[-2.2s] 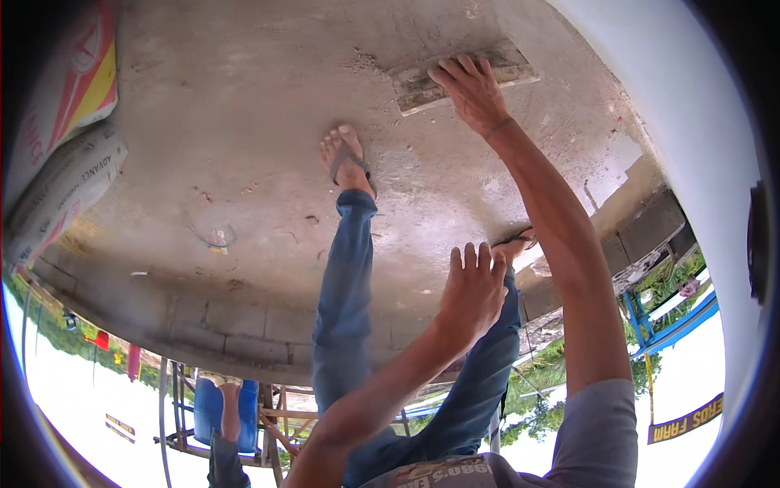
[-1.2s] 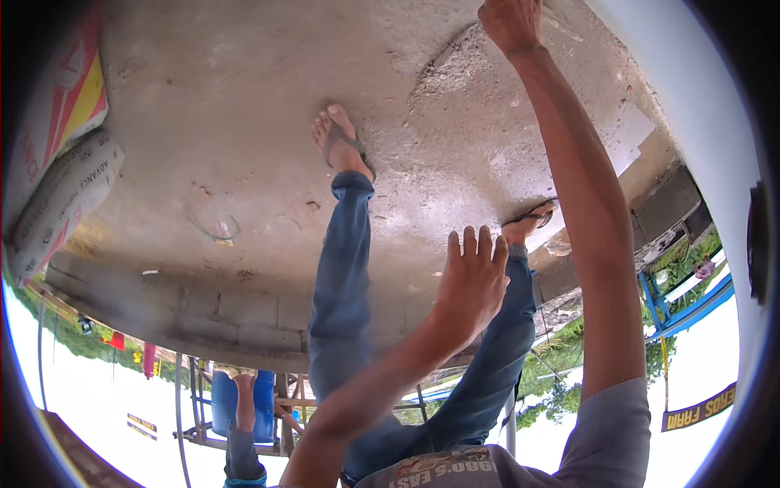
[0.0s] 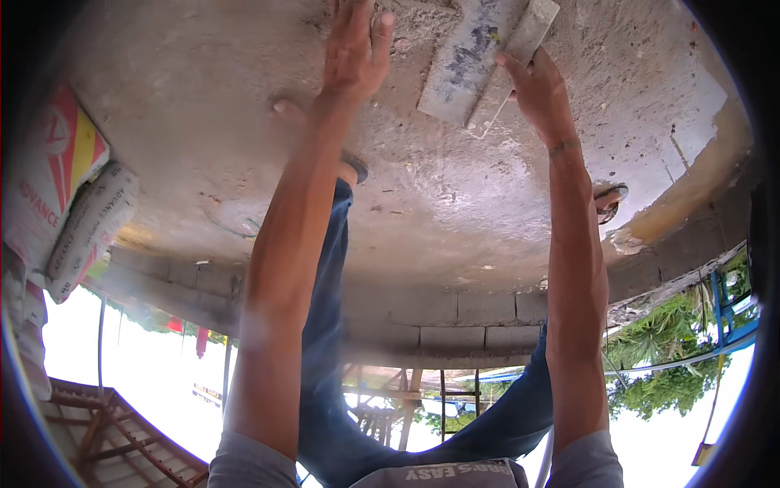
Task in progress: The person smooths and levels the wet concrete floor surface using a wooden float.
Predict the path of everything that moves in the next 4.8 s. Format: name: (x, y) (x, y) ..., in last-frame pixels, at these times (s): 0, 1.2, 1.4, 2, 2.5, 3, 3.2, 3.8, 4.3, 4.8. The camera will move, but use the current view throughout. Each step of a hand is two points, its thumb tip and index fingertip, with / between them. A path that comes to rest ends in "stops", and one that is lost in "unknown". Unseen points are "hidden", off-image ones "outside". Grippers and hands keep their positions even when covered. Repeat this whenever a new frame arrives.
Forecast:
wooden float: (485, 61) (665, 255) (699, 304) (679, 306) (676, 329) (617, 289) (640, 272) hidden (721, 171) (738, 164)
left hand: (391, 12)/outside (398, 157)/(364, 137) (538, 218)/(506, 191) (532, 260)/(518, 252) (585, 246)/(547, 234) (629, 265)/(615, 251) (666, 197)/(642, 183) (636, 121)/(617, 128) (686, 110)/(669, 106) (624, 93)/(612, 94)
right hand: (500, 56)/(513, 57) (675, 276)/(671, 233) (695, 326)/(701, 308) (682, 325)/(683, 309) (682, 342)/(683, 324) (610, 301)/(619, 293) (639, 276)/(644, 267) unknown

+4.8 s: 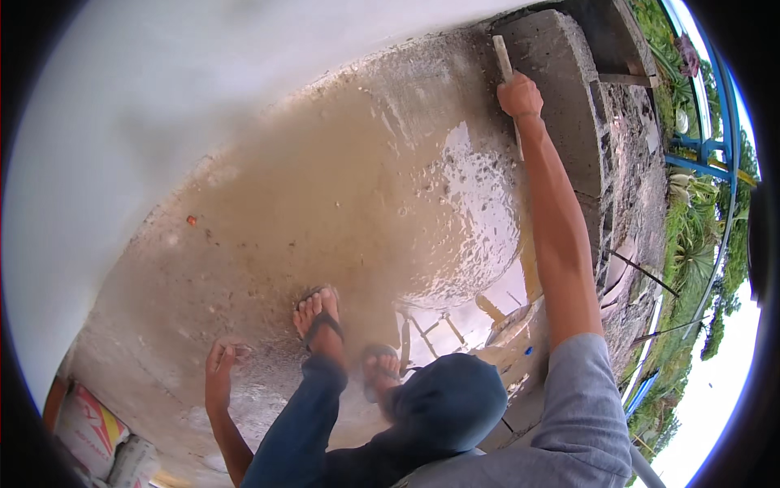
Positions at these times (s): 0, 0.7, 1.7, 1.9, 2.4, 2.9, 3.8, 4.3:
wooden float: (509, 93) (491, 99) (387, 107) (405, 134) (389, 181) (315, 182) (209, 227) (202, 224)
left hand: (229, 348)/(239, 345) (233, 347)/(242, 345) (248, 344)/(257, 337) (252, 341)/(262, 333) (257, 345)/(265, 337) (264, 346)/(271, 337) (228, 356)/(230, 350) (231, 355)/(235, 347)
right hand: (503, 87)/(508, 83) (490, 101)/(487, 81) (387, 109)/(370, 102) (402, 126)/(388, 126) (385, 180)/(371, 176) (300, 182)/(290, 180) (193, 236)/(187, 231) (184, 231)/(178, 226)

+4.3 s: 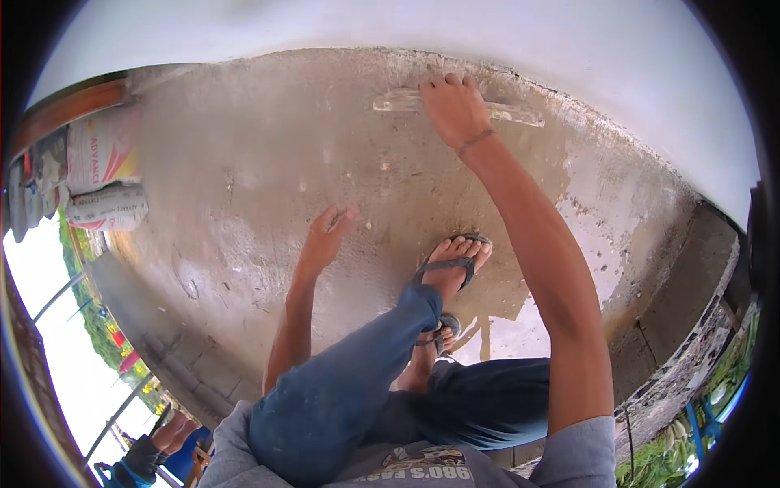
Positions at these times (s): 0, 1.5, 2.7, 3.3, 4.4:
wooden float: (456, 106) (567, 225) (609, 303) (623, 292) (660, 296)
left hand: (350, 213)/(353, 211) (355, 204)/(365, 202) (351, 191)/(358, 190) (352, 186)/(357, 184) (338, 193)/(343, 192)
right hand: (436, 94)/(432, 85) (555, 238)/(549, 225) (604, 301)/(604, 294) (622, 300)/(626, 286) (657, 289)/(662, 286)

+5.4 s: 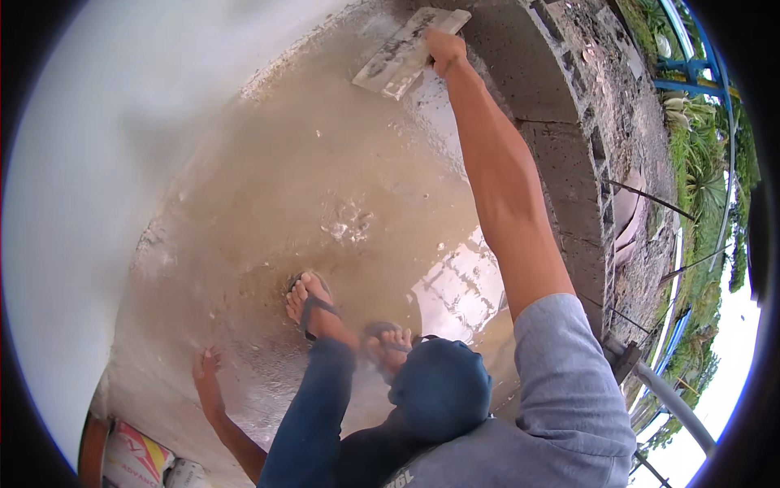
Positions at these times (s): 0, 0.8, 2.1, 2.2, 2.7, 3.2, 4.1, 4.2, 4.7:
wooden float: (411, 52) (474, 47) (486, 255) (503, 266) (442, 132) (529, 286) (504, 310) (499, 305) (544, 298)
left hand: (207, 350)/(211, 341) (215, 338)/(221, 329) (201, 321)/(205, 307) (193, 329)/(196, 313) (171, 408)/(156, 349) (352, 435)/(314, 348) (573, 284)/(596, 259) (583, 292)/(601, 269) (568, 344)/(570, 338)
right hand: (422, 38)/(432, 48) (473, 63)/(482, 55) (482, 277)/(472, 272) (498, 282)/(489, 276) (454, 116)/(456, 118) (541, 267)/(544, 275) (506, 302)/(515, 303) (505, 296)/(514, 296) (543, 303)/(547, 298)

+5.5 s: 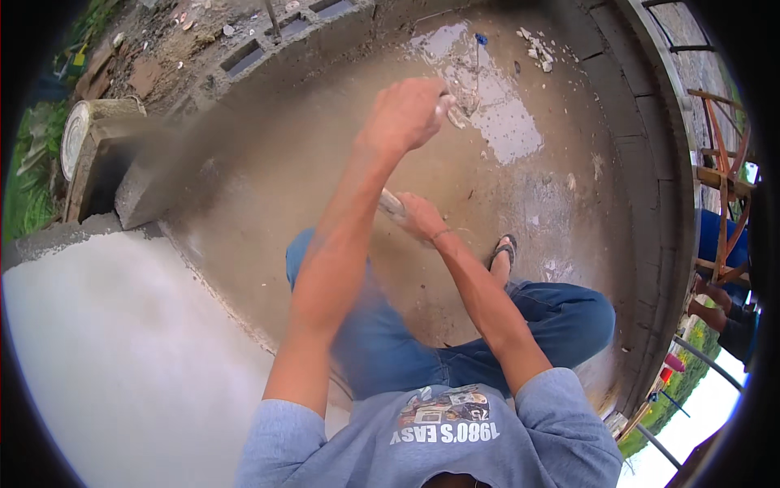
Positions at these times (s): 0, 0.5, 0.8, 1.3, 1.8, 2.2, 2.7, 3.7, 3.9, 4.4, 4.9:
wooden float: (402, 213) (460, 165) (415, 251) (458, 236) (424, 224) (373, 216) (360, 208) (334, 190) (339, 176) (337, 197) (294, 145)
left hand: (448, 100)/(440, 98) (453, 105)/(439, 96) (481, 113)/(466, 104) (476, 111)/(462, 101) (477, 131)/(464, 123) (502, 155)/(489, 146) (493, 139)/(490, 135) (332, 235)/(312, 225) (332, 240)/(313, 232) (377, 219)/(358, 219) (373, 254)/(351, 255)
right hand: (397, 217)/(395, 200) (467, 175)/(468, 162) (422, 257)/(416, 246) (457, 230)/(455, 223) (427, 223)/(426, 210) (382, 221)/(378, 209) (440, 156)/(442, 144) (328, 176)/(332, 166) (331, 157)/(333, 150) (337, 194)/(334, 189) (284, 127)/(295, 120)

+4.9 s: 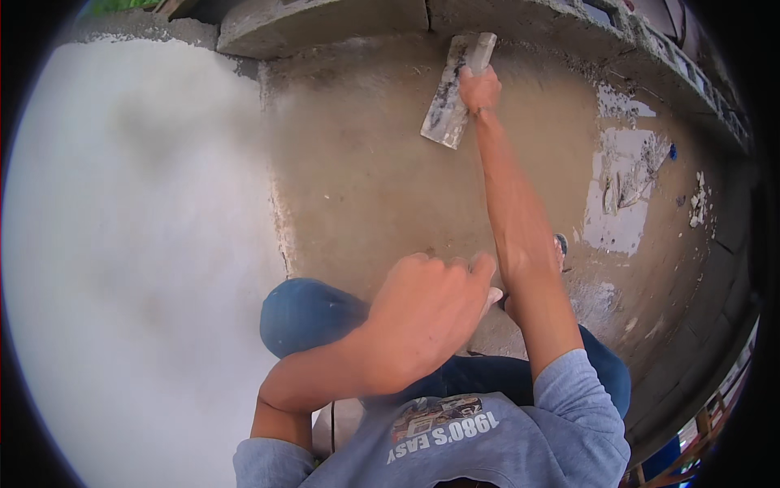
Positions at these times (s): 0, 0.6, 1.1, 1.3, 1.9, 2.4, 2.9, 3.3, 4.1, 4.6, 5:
wooden float: (458, 90) (467, 113) (489, 93) (506, 73) (488, 90) (506, 81) (435, 114) (595, 123) (593, 146) (471, 151) (489, 153)
left hand: (485, 300)/(463, 280) (472, 373)/(486, 299) (425, 368)/(425, 291) (426, 367)/(420, 286) (420, 384)/(415, 307) (413, 387)/(406, 309) (470, 307)/(462, 241) (476, 270)/(462, 216) (524, 221)/(505, 182) (552, 237)/(542, 203) (569, 263)/(556, 239)
right hand: (462, 67)/(476, 69) (459, 110)/(455, 98) (484, 94)/(478, 86) (494, 81)/(488, 73) (483, 83)/(479, 77) (496, 76)/(492, 68) (432, 101)/(445, 91) (596, 108)/(608, 105) (586, 137)/(602, 125) (478, 161)/(479, 152) (500, 155)/(505, 153)

